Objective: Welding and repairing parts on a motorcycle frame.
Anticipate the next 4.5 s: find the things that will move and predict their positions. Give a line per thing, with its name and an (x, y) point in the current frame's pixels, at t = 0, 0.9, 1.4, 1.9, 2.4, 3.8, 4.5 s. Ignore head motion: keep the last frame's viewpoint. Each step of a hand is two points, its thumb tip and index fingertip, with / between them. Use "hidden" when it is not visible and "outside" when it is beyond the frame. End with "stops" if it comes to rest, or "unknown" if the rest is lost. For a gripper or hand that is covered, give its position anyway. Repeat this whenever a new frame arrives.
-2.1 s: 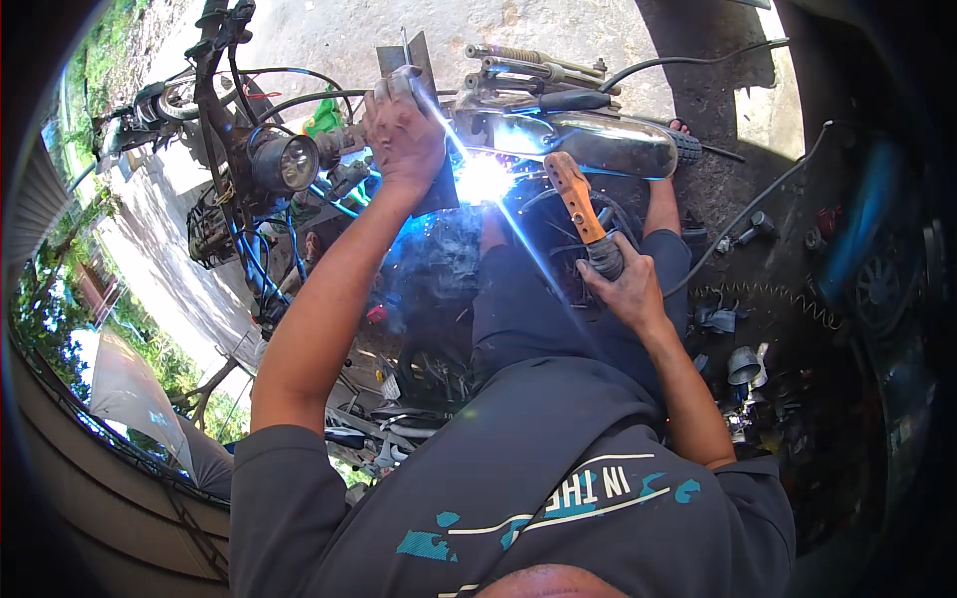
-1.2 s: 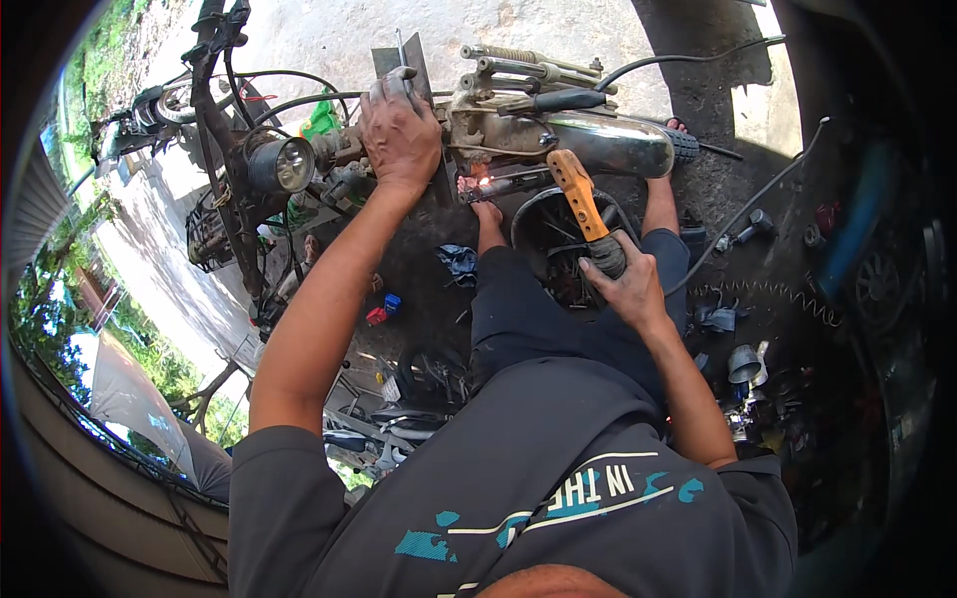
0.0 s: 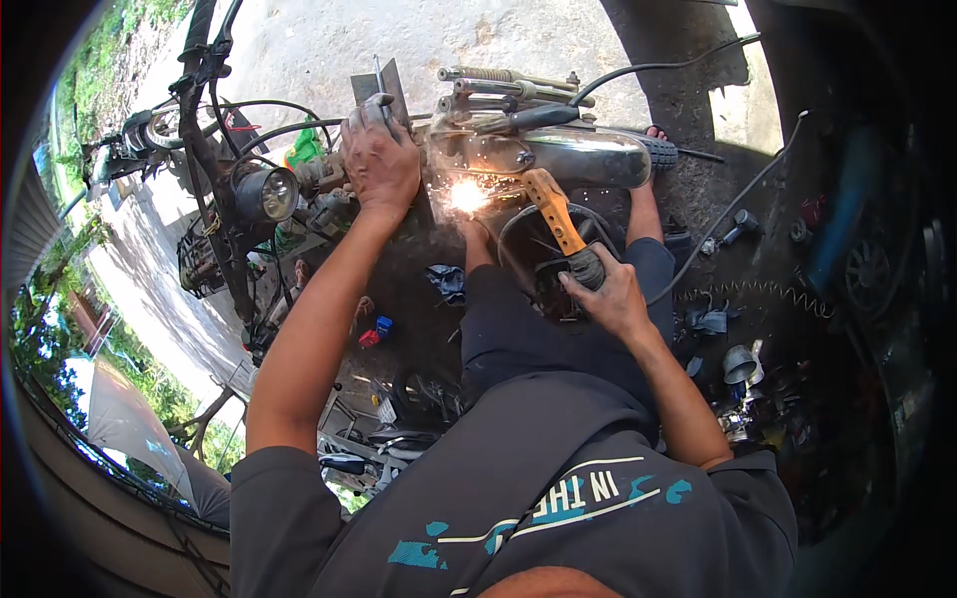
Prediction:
orange and black welding electrode holder: (564, 230) (736, 81) (671, 37) (696, 49) hidden (678, 46) (678, 46)
slim steel chisel: (698, 154) (698, 154) (698, 154) (698, 154) (694, 158) (532, 194) (518, 197)
left hand: (393, 117)/(376, 100) (389, 125)/(369, 115) (378, 132)/(354, 118) (331, 147)/(318, 136) (294, 169)/(270, 154) (398, 114)/(379, 100) (410, 112)/(387, 90)
right hand: (564, 277)/(582, 257) (717, 124)/(729, 120) (674, 57)/(686, 44) (685, 48)/(696, 41) (699, 156)/(700, 169) (526, 200)/(534, 186) (495, 200)/(499, 190)

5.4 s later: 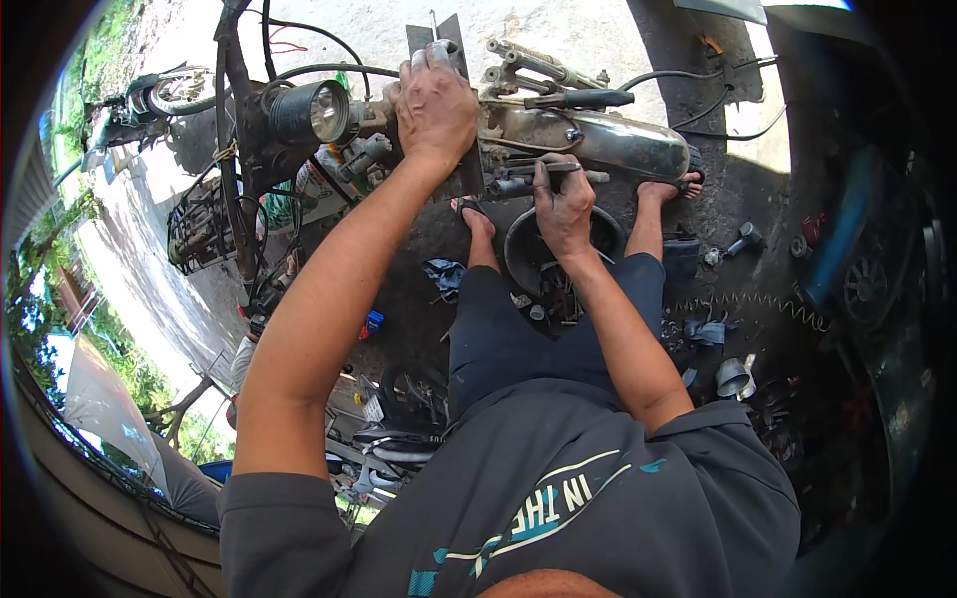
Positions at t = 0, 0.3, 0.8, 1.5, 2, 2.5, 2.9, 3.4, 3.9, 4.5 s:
slim steel chisel: (559, 175) (557, 165) (561, 165) (562, 152) (555, 154) (558, 162) (558, 148) (548, 156) (545, 156) (552, 162)
right hand: (541, 169)/(548, 161) (550, 163)/(558, 160) (558, 158)/(562, 158) (558, 150)/(560, 152) (550, 146)/(556, 145) (552, 152)/(558, 149) (557, 142)/(564, 141) (540, 152)/(547, 150) (541, 146)/(548, 145) (548, 152)/(554, 152)

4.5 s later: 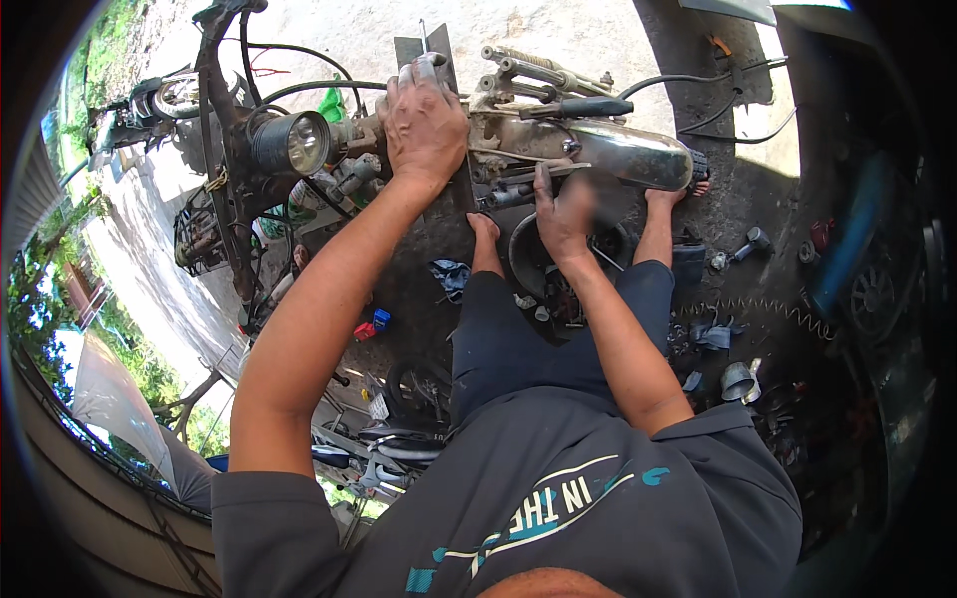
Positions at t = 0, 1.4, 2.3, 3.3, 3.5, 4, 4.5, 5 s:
slim steel chisel: (544, 175) (573, 171) (545, 175) (557, 174) (551, 168) (548, 172) (579, 191) (558, 193)
right hand: (540, 164)/(547, 164) (556, 166)/(560, 168) (537, 166)/(542, 166) (544, 169)/(548, 171) (546, 162)/(549, 162) (545, 163)/(549, 165) (569, 182)/(567, 180) (541, 187)/(543, 185)

